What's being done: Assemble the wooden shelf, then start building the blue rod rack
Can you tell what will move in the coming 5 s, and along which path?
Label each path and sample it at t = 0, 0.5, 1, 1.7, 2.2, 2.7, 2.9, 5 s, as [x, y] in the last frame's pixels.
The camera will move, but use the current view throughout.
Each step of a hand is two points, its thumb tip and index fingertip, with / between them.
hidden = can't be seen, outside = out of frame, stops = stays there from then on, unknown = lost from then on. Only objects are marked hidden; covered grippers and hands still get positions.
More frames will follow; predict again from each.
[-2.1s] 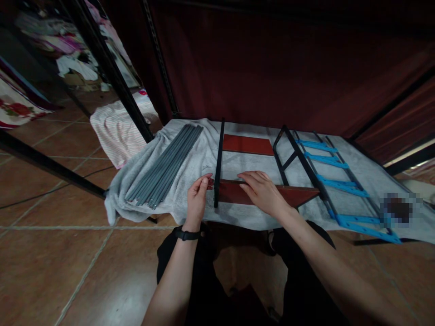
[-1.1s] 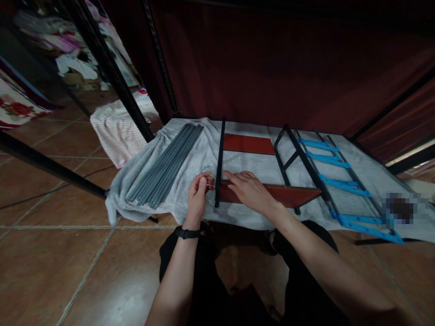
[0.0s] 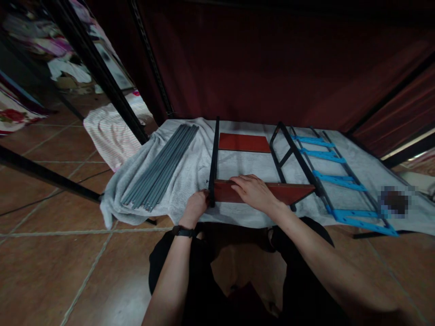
left hand: [207, 200]/[210, 198] [206, 198]/[207, 199] [208, 197]/[207, 198] [214, 165]/[217, 168] [200, 159]/[209, 160] [197, 156]/[197, 155] [196, 157]/[194, 158] [204, 165]/[204, 164]
right hand: [233, 186]/[228, 182] [286, 216]/[277, 208] [330, 191]/[321, 188] [321, 183]/[315, 187] [321, 172]/[314, 174] [300, 157]/[297, 156] [300, 158]/[298, 158] [287, 159]/[288, 159]

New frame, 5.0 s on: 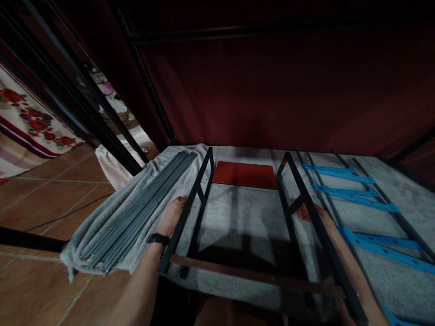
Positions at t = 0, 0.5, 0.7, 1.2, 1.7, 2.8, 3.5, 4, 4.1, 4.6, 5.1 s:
small metal screw: hidden hidden [168, 197] [210, 155] [323, 191] hidden hidden hidden hidden hidden [320, 200]
left hand: [189, 208]/[189, 207] [179, 196]/[177, 195] [167, 191]/[164, 189] [215, 166]/[213, 154] [321, 194]/[332, 180] [254, 164]/[251, 164] [258, 159]/[256, 155] [262, 164]/[257, 162] [266, 166]/[261, 164] [278, 171]/[278, 163] [283, 170]/[297, 162]
right hand: [301, 207]/[303, 206] [300, 207]/[303, 205] [302, 206]/[302, 206] [312, 197]/[307, 199] [338, 194]/[324, 189] unknown

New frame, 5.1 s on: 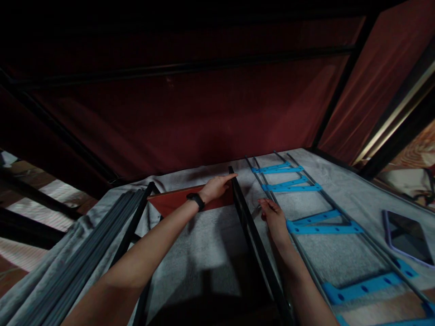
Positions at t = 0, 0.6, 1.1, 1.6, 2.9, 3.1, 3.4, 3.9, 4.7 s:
small metal screw: [259, 207] [242, 183] [239, 181] stops
right hand: [261, 201]/[259, 203] [243, 180]/[243, 179] [241, 180]/[240, 178] [241, 180]/[241, 178] [240, 179]/[241, 179] [237, 177]/[239, 179] [236, 178]/[238, 183] [237, 178]/[240, 186] [237, 176]/[237, 187]

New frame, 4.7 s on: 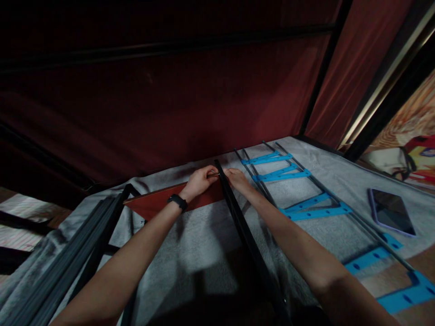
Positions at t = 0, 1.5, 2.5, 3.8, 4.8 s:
right hand: [224, 168]/[225, 180] [226, 172]/[225, 172] [226, 172]/[225, 173] [227, 171]/[226, 172] [229, 194]/[227, 196]

